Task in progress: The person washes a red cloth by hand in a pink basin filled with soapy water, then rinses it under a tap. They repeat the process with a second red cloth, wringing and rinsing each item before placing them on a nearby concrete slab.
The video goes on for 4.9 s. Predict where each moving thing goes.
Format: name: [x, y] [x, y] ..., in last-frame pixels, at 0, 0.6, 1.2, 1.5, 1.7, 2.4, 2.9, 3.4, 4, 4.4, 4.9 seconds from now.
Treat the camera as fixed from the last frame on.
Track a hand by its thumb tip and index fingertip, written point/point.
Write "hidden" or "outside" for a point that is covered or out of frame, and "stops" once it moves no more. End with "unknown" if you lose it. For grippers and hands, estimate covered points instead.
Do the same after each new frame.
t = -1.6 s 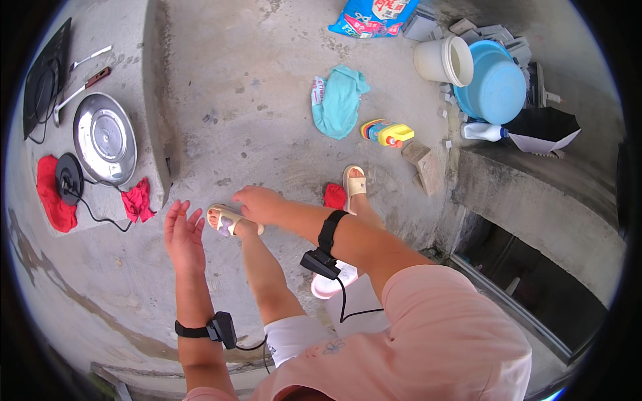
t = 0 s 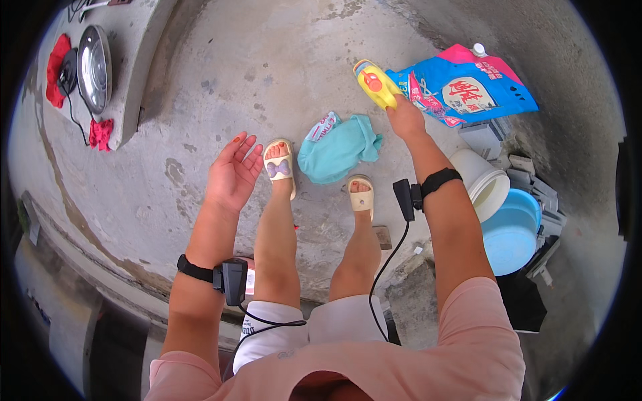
turquoise garment: [338, 147] [338, 147] [367, 156] [327, 222] stops
larger red cloth: [277, 223] [277, 223] [277, 223] [277, 223] [277, 224] [251, 343] [238, 306] [239, 281] [240, 277] [242, 291] [248, 284]
left hand: [237, 140]/[245, 134] [280, 244]/[284, 234] [294, 254]/[297, 247] [287, 266]/[289, 260] [286, 275]/[287, 269] [272, 300]/[272, 293] [260, 306]/[261, 306] [257, 271]/[245, 275] [251, 274]/[252, 272] [248, 289]/[246, 283] [253, 279]/[248, 272]
right hand: [389, 111]/[396, 102] [355, 188]/[348, 179] [437, 176]/[439, 161] [335, 191]/[329, 182] [284, 200]/[276, 192] [259, 331]/[259, 326] [239, 296]/[233, 289] [245, 266]/[241, 269] [250, 268]/[246, 264] [247, 284]/[247, 279] [255, 281]/[254, 277]

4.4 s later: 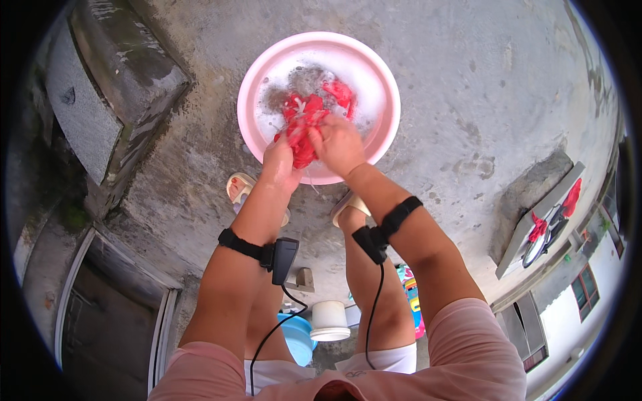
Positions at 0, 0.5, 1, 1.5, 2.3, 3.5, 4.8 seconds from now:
larger red cloth: [309, 122] [288, 115] [310, 90] [304, 104] [296, 97] [320, 109] [315, 117]
left hand: [290, 123]/[302, 117] [274, 106]/[293, 100] [301, 90]/[289, 77] [292, 87]/[308, 84] [286, 98]/[290, 94] [288, 101]/[290, 83] [292, 105]/[286, 92]
right hand: [314, 134]/[324, 139] [291, 134]/[293, 124] [332, 84]/[335, 75] [314, 101]/[316, 89] [302, 105]/[307, 86] [318, 92]/[310, 93] [331, 111]/[333, 94]

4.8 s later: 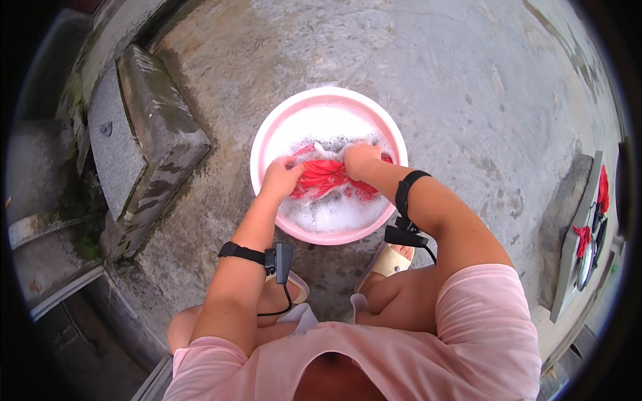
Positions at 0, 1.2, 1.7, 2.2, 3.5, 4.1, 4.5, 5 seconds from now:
larger red cloth: [326, 175] [301, 157] [301, 144] [330, 164] [313, 145] [316, 140] [375, 151] [100, 138]
left hand: [303, 166]/[298, 157] [291, 146]/[303, 144] [291, 146]/[312, 148] [296, 148]/[308, 155] [286, 133]/[305, 130] [287, 117]/[313, 115] [365, 131]/[358, 138] [110, 117]/[132, 116]
right hand: [342, 171]/[343, 156] [313, 159]/[321, 158] [299, 177]/[304, 170] [316, 163]/[328, 152] [316, 125]/[324, 124] [319, 123]/[314, 115] [367, 126]/[355, 137] [113, 113]/[127, 108]

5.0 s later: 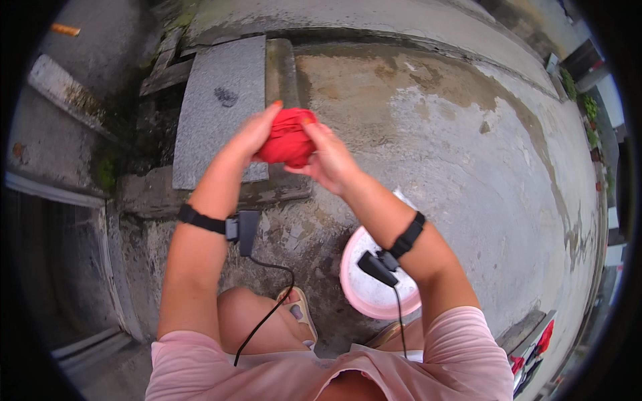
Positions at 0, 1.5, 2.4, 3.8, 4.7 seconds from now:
small pinkish-red cloth: [516, 365] [516, 363] [517, 327] [389, 263] [392, 267]
larger red cloth: [287, 137] hidden [230, 153] stops
left hand: [275, 110]/[287, 127] [498, 333]/[495, 331] [477, 296]/[474, 293] [370, 245]/[379, 250] [382, 247]/[381, 251]
right hand: [307, 126]/[303, 125] [509, 367]/[511, 370] [520, 326]/[515, 321] [376, 265]/[372, 264] [395, 256]/[393, 262]

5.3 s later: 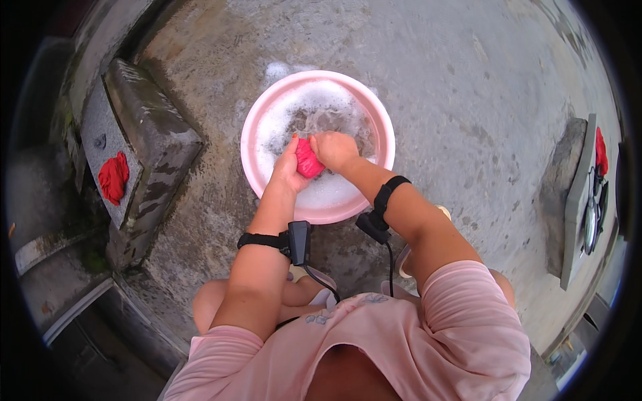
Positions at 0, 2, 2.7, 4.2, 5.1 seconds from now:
small pinkish-red cloth: [308, 158] [303, 154] [308, 144] [288, 116] [290, 125]
left hand: [296, 137]/[307, 140] [276, 138]/[284, 138] [291, 126]/[307, 127] [311, 111]/[316, 114] [314, 127]/[308, 132]
right hand: [312, 146]/[318, 150] [329, 143]/[331, 137] [307, 130]/[311, 119] [292, 159]/[284, 118] [309, 130]/[303, 123]

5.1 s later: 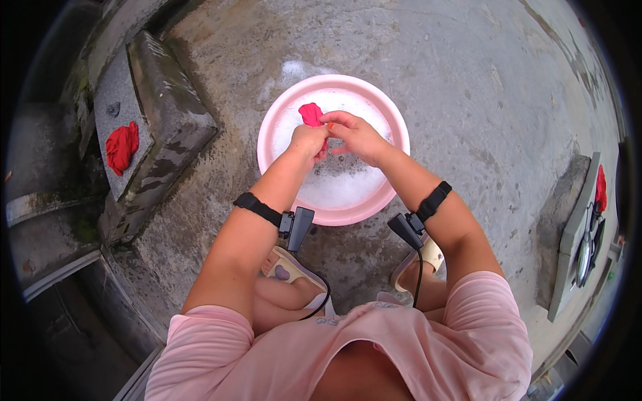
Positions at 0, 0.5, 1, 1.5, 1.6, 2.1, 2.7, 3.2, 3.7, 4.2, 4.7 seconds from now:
small pinkish-red cloth: [313, 122] [223, 105] [148, 98] [114, 149] [121, 141] stops
pink plastic basin: [333, 149] [333, 149] [333, 149] [333, 149] [333, 149] [329, 146] [299, 101] [307, 55] outside hidden [110, 73]
left hand: [333, 130]/[327, 133] [345, 164]/[339, 159] [164, 95]/[161, 102] [146, 122]/[142, 115] [187, 102]/[185, 95] [267, 152]/[271, 161] [229, 107]/[237, 116] [211, 91]/[224, 100] [173, 32]/[183, 31] [128, 109]/[131, 112] [122, 118]/[125, 109]
right hand: [330, 131]/[324, 124] [308, 162]/[299, 157] [325, 136]/[322, 130] [355, 124]/[352, 113] [379, 122]/[382, 101] [396, 129]/[402, 120] [369, 73]/[370, 73] [425, 24]/[433, 28] outside unknown

